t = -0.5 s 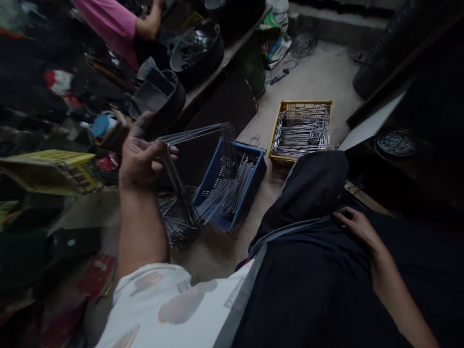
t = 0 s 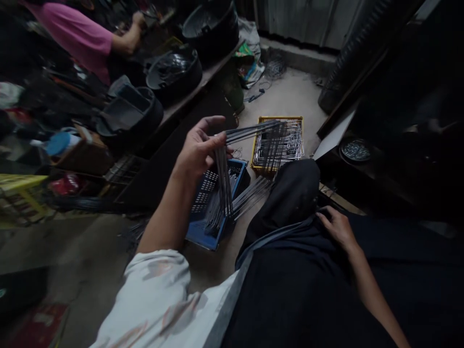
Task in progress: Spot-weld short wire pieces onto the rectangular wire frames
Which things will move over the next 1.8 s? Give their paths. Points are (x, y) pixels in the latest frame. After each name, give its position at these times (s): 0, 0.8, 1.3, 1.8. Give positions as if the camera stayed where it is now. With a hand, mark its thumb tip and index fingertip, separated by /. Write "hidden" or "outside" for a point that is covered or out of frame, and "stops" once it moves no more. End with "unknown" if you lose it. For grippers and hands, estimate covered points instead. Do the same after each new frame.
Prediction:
bunch of rectangular wire frames: (248, 166) (302, 175) (314, 198) (312, 198)
left hand: (228, 135)/(224, 119) (347, 147)/(344, 150) (309, 201)/(317, 188) (298, 196)/(307, 187)
right hand: (318, 213)/(317, 212) (303, 213)/(300, 207) (321, 221)/(318, 216) (321, 217)/(318, 214)

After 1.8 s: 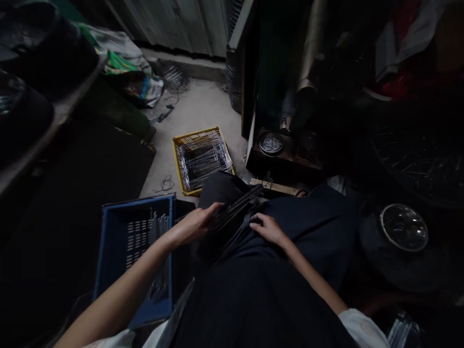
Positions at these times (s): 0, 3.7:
bunch of rectangular wire frames: (231, 217) (245, 215)
right hand: (251, 225)/(249, 223) (340, 256)/(352, 238)

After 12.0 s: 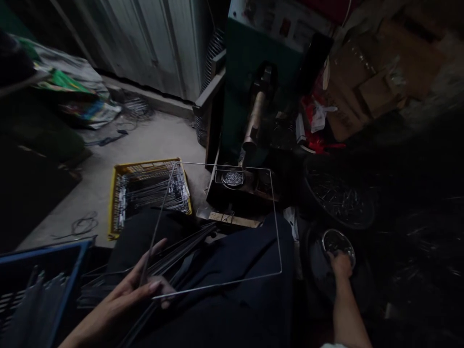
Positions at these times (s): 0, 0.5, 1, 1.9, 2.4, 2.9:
rectangular wire frame: (218, 228) (221, 227) (219, 228) (226, 219) (230, 212) (232, 204)
left hand: (164, 272)/(164, 241) (163, 272)/(166, 240) (156, 273)/(159, 240) (173, 255)/(173, 228) (183, 244)/(182, 220) (188, 236)/(185, 213)
right hand: (332, 252)/(333, 255) (314, 263)/(313, 267) (329, 259)/(323, 254) (238, 272)/(230, 235) (241, 263)/(233, 227) (243, 256)/(236, 221)

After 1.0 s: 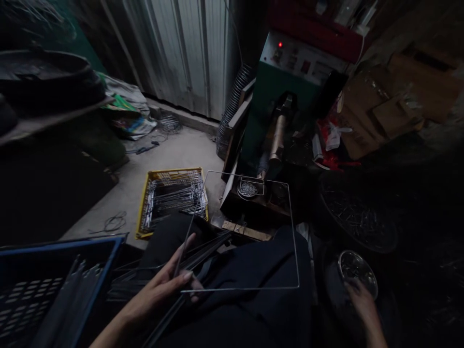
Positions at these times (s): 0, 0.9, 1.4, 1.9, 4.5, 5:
rectangular wire frame: (243, 234) (249, 227) (252, 220) (254, 213) hidden hidden
left hand: (194, 267)/(191, 240) (207, 253)/(202, 230) (214, 245)/(209, 224) (218, 238)/(212, 218) unknown
right hand: (348, 281)/(341, 275) (258, 280)/(252, 242) (260, 272)/(255, 235) (262, 265)/(258, 229) (327, 257)/(321, 262) (352, 270)/(350, 267)

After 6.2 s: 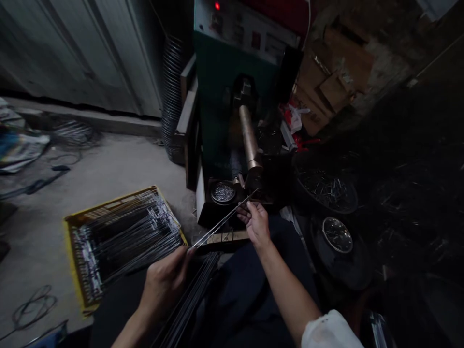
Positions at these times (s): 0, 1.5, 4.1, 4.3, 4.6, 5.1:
rectangular wire frame: (221, 222) (217, 215) hidden hidden (242, 207) (247, 198)
small metal wire piece: (245, 201) (241, 192) hidden hidden hidden hidden
left hand: (192, 253)/(191, 264) (191, 243)/(191, 251) unknown
right hand: (248, 202)/(250, 204) (244, 194)/(245, 195) (305, 219)/(302, 215) (293, 216)/(290, 216) (250, 212)/(248, 213) (243, 206)/(241, 207)

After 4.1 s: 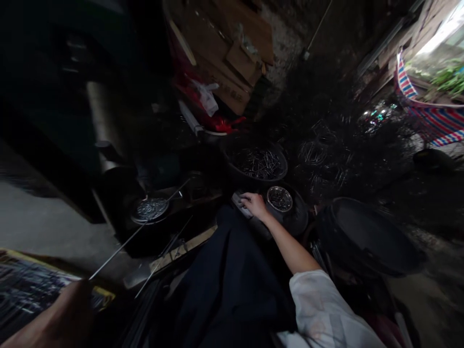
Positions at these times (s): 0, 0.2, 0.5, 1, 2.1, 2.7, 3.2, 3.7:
rectangular wire frame: hidden hidden (150, 224) (151, 211) (149, 196) (148, 194) (159, 183) (161, 210)
right hand: (241, 201)/(238, 199) (225, 205)/(220, 206) (161, 226)/(163, 227) (134, 227)/(142, 226) (139, 211)/(149, 211) (138, 208)/(144, 211) (148, 198)/(153, 201) (149, 269)/(151, 271)

